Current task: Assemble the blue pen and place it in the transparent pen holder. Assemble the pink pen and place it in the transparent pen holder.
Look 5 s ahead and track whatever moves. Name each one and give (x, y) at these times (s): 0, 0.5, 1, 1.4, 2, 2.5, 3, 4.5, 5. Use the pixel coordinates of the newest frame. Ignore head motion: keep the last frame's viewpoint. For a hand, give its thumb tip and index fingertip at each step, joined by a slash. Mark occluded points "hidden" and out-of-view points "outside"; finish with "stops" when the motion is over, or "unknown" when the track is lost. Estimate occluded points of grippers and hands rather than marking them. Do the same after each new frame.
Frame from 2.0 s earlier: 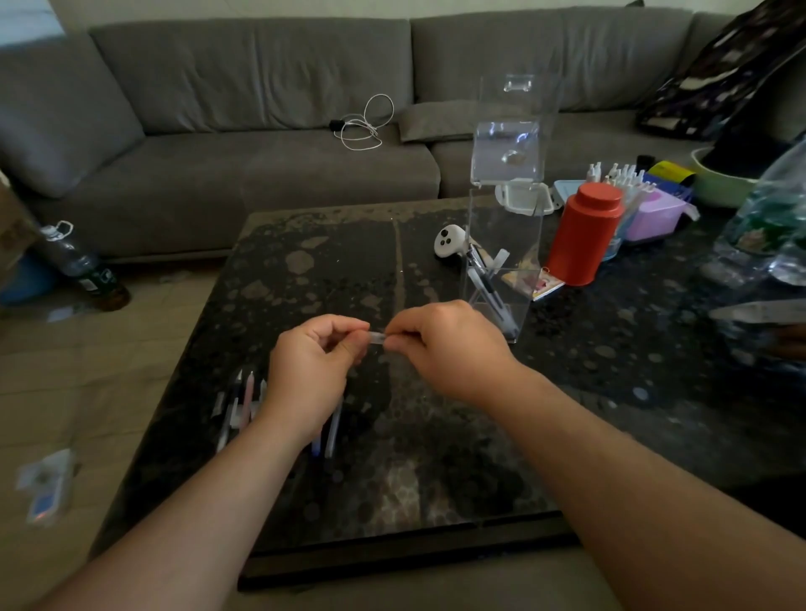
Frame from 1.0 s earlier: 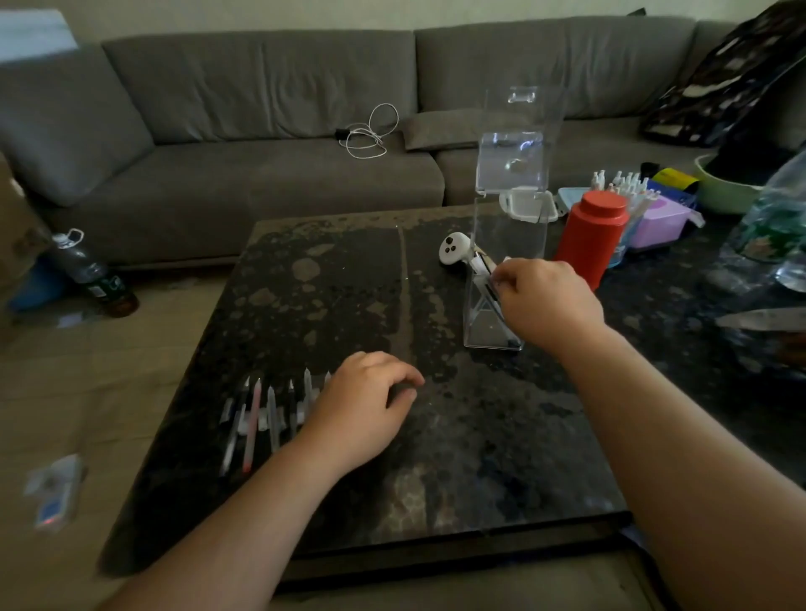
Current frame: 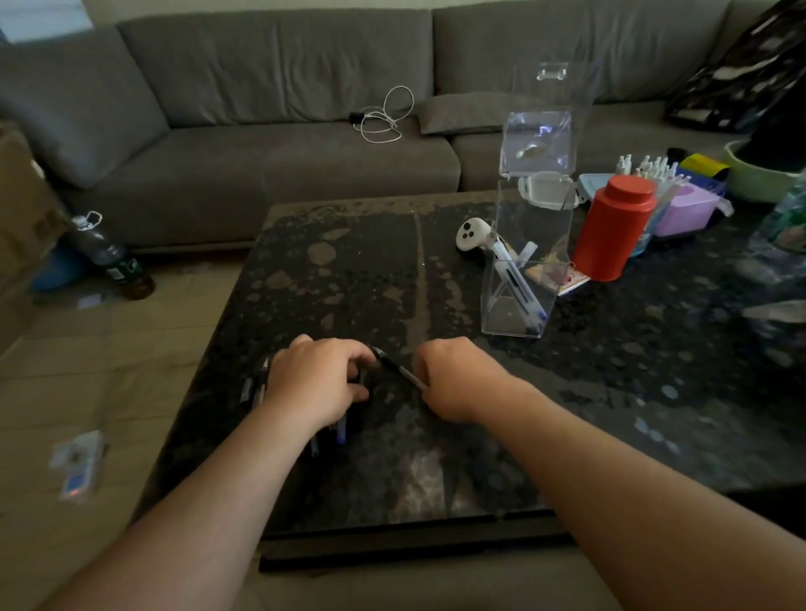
black-grip pen: (401, 370) (433, 340) (426, 328) (424, 341) (428, 329) (416, 342) (477, 222) hidden hidden
translucent pen with blue end: (341, 430) (341, 430) (341, 430) (341, 430) (341, 430) (341, 430) (341, 430) (341, 430) (377, 358)
black pen cap: hidden (371, 358) (374, 343) (375, 345) (390, 330) (381, 344) (459, 209) hidden hidden
left hand: (369, 381)/(371, 349) (377, 358)/(374, 350) (378, 354)/(372, 342) (379, 353)/(377, 340) (384, 336)/(383, 316) (386, 349)/(387, 334) (393, 335)/(398, 304) (323, 367)/(328, 350) (358, 387)/(354, 360)
right hand: (425, 391)/(422, 380) (447, 351)/(433, 359) (430, 328)/(424, 331) (418, 341)/(417, 338) (417, 334)/(412, 321) (412, 344)/(410, 338) (463, 237)/(461, 220) (377, 392)/(360, 374) (393, 387)/(386, 367)

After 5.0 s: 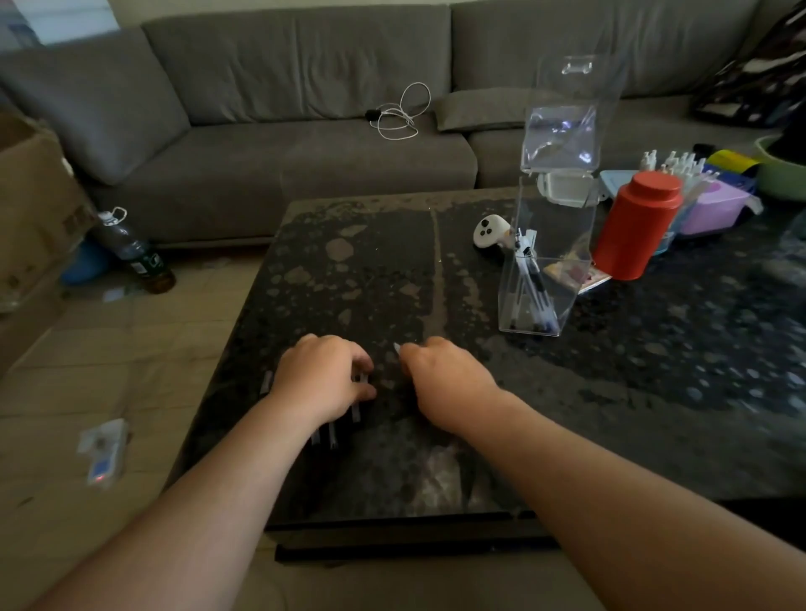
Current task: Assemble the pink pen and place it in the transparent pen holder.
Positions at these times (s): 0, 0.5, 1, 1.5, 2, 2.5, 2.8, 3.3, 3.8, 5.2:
translucent pen with blue end: (399, 352) (446, 311) (427, 329) (424, 334) (427, 346) (564, 205) hidden hidden hidden hidden
translucent white pen: (357, 408) (357, 408) (357, 408) (357, 408) (357, 408) (357, 408) (357, 408) (357, 408) (368, 360) (430, 352)
clear pen cap: hidden hidden (391, 330) (398, 336) (409, 346) hidden hidden hidden hidden hidden
left hand: (375, 382)/(372, 355) (371, 338)/(384, 326) (381, 333)/(396, 324) (388, 333)/(399, 319) (409, 345)/(417, 334) (444, 343)/(442, 339) (452, 344)/(451, 346) (329, 359)/(335, 341) (359, 390)/(336, 369) (400, 356)/(402, 339)
right hand: (410, 383)/(404, 362) (451, 322)/(444, 317) (425, 329)/(419, 328) (418, 333)/(423, 339) (420, 341)/(414, 342) (562, 182)/(567, 188) (539, 249)/(539, 273) (412, 371)/(397, 360) (371, 392)/(383, 379) (424, 345)/(418, 343)

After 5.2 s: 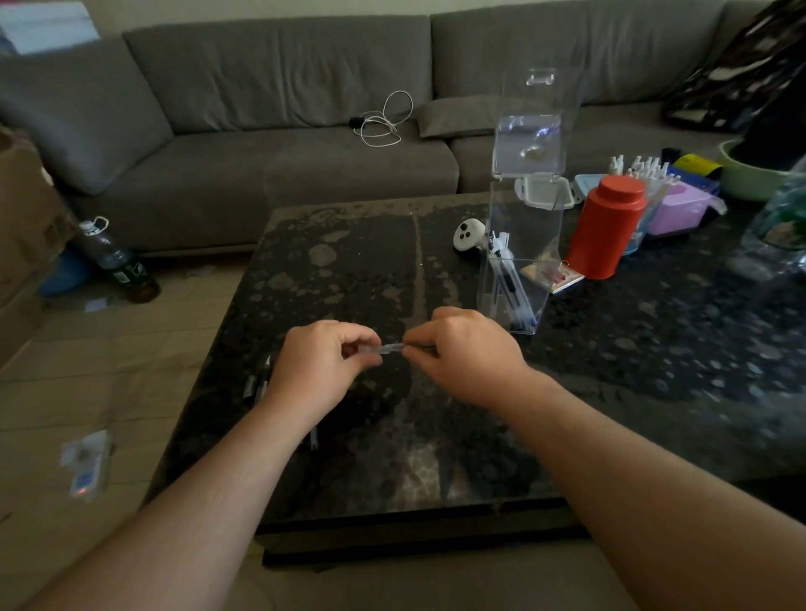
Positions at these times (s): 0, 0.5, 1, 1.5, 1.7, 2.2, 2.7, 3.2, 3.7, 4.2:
translucent white pen: (398, 348) (389, 350) (416, 299) (534, 239) hidden hidden hidden hidden hidden hidden
black-grip pen: (314, 438) (314, 438) (314, 438) (314, 438) (314, 438) (314, 438) (312, 380) (401, 334) (396, 368) (390, 356)
clear pen cap: (373, 349) (377, 352) (398, 309) (520, 238) hidden hidden hidden hidden hidden hidden
black pen cap: hidden hidden hidden hidden hidden hidden hidden (348, 383) (360, 375) (365, 357)
left hand: (380, 356)/(382, 339) (385, 358)/(387, 349) (398, 338)/(396, 313) (432, 369)/(442, 360) (435, 366)/(445, 357) (296, 361)/(314, 350) (324, 398)/(304, 369) (357, 393)/(355, 365) (365, 377)/(364, 368) (370, 364)/(372, 348)
right hand: (402, 344)/(397, 343) (389, 348)/(390, 352) (408, 310)/(414, 323) (528, 240)/(529, 248) (514, 255)/(516, 268) (387, 362)/(367, 345) (327, 406)/(331, 389) (417, 358)/(414, 344) (408, 369)/(406, 363) (393, 357)/(397, 352)

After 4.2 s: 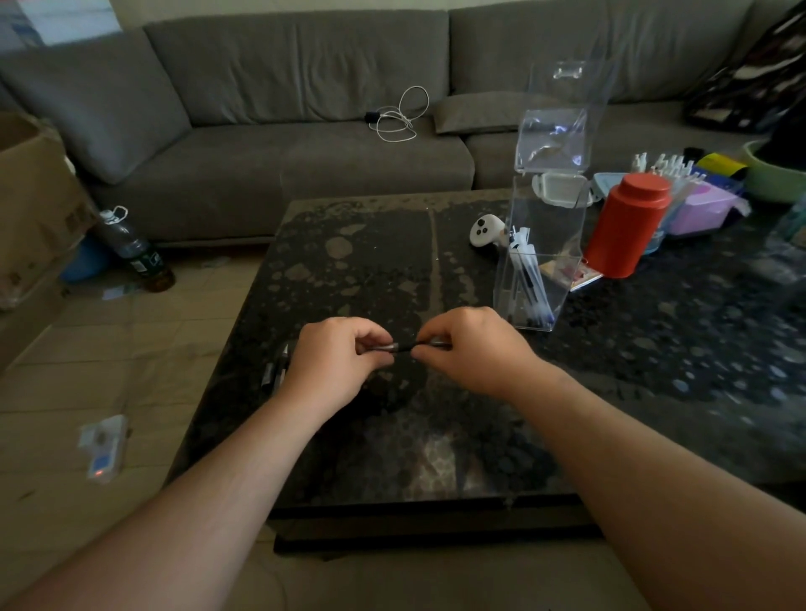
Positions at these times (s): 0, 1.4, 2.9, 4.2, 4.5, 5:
black-grip pen: (413, 345) (563, 213) hidden hidden hidden hidden
translucent grey pen: (320, 386) (320, 386) (320, 386) (404, 327) (402, 332) (409, 338)
black pen cap: (383, 348) (555, 206) hidden hidden hidden hidden
clear pen cap: hidden hidden hidden (367, 336) (375, 337) (394, 340)
left hand: (388, 355)/(391, 339) (445, 342)/(453, 317) (308, 386)/(305, 367) (372, 339)/(370, 330) (375, 341)/(377, 331) (395, 345)/(397, 337)
right hand: (412, 348)/(415, 344) (558, 219)/(552, 215) (308, 416)/(290, 399) (408, 327)/(403, 324) (398, 330)/(397, 329) (409, 330)/(402, 329)

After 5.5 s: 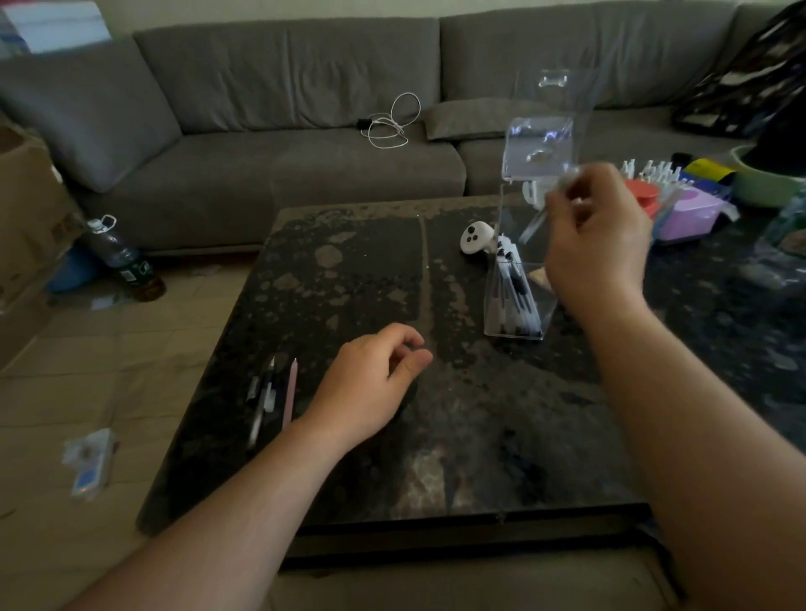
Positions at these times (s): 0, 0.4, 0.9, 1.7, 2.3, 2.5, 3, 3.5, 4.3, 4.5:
pink pen: (290, 394) (290, 394) (290, 394) (290, 394) (290, 394) (290, 394) (317, 408) (370, 374) (414, 349) (410, 342)
clear pen cap: (270, 399) (270, 399) (270, 399) (270, 399) (280, 397) (284, 397) (293, 395) (325, 356) (378, 343) (383, 340)
left hand: (426, 349)/(424, 340) (444, 357)/(445, 359) (387, 354)/(392, 347) (414, 386)/(424, 383) (280, 396)/(286, 365) (266, 387)/(287, 367) (297, 394)/(300, 382) (325, 357)/(329, 350) (365, 338)/(376, 334) (366, 329)/(376, 327)
right hand: (557, 192)/(560, 194) (525, 251)/(524, 225) (517, 275)/(513, 234) (515, 284)/(514, 233) (298, 431)/(299, 387) (274, 424)/(270, 392) (300, 403)/(308, 392) (381, 390)/(384, 365) (428, 347)/(419, 345) (419, 338)/(412, 336)

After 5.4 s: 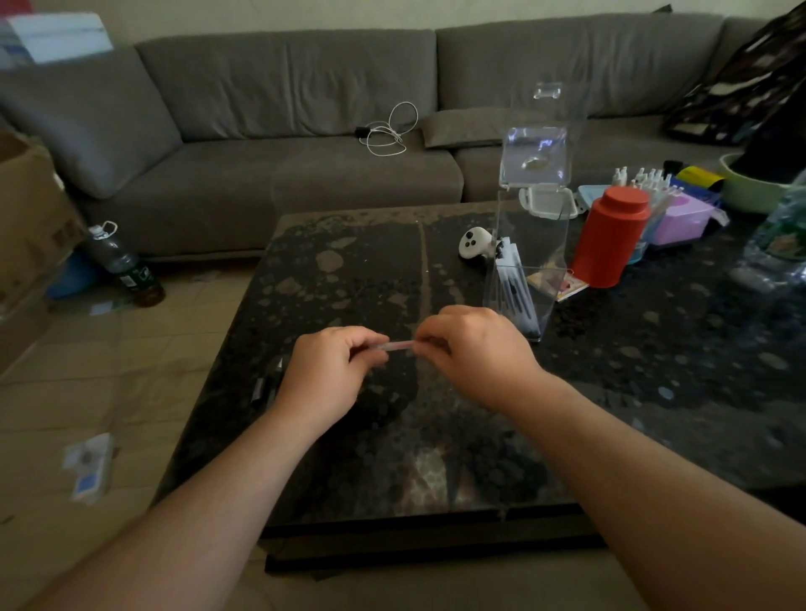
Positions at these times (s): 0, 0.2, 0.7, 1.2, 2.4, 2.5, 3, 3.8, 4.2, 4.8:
pink pen: (402, 345) (402, 347) (396, 346) (414, 337) (522, 279) (522, 280) hidden hidden hidden hidden
black-grip pen with silver tip: (274, 388) (274, 388) (274, 388) (274, 388) (274, 388) (274, 388) (274, 388) (364, 409) (391, 377) (397, 346)
clear pen cap: (379, 348) (380, 350) (376, 348) (404, 336) (508, 272) (510, 272) hidden hidden hidden hidden
dark pen cap: (258, 389) (258, 389) (258, 389) (258, 389) (258, 389) (258, 389) hidden hidden hidden (362, 346)
left hand: (380, 349)/(386, 333) (383, 353)/(387, 334) (380, 352)/(385, 332) (409, 339)/(410, 331) (454, 359)/(465, 350) (439, 351)/(453, 343) (277, 366)/(266, 379) (372, 379)/(359, 371) (356, 369)/(361, 350) (358, 346)/(368, 341)
right hand: (413, 343)/(416, 343) (417, 345)/(417, 343) (411, 348)/(409, 344) (412, 350)/(410, 350) (516, 276)/(517, 263) (519, 284)/(520, 249) (375, 402)/(361, 363) (371, 409)/(384, 383) (409, 394)/(413, 365) (414, 336)/(400, 330)

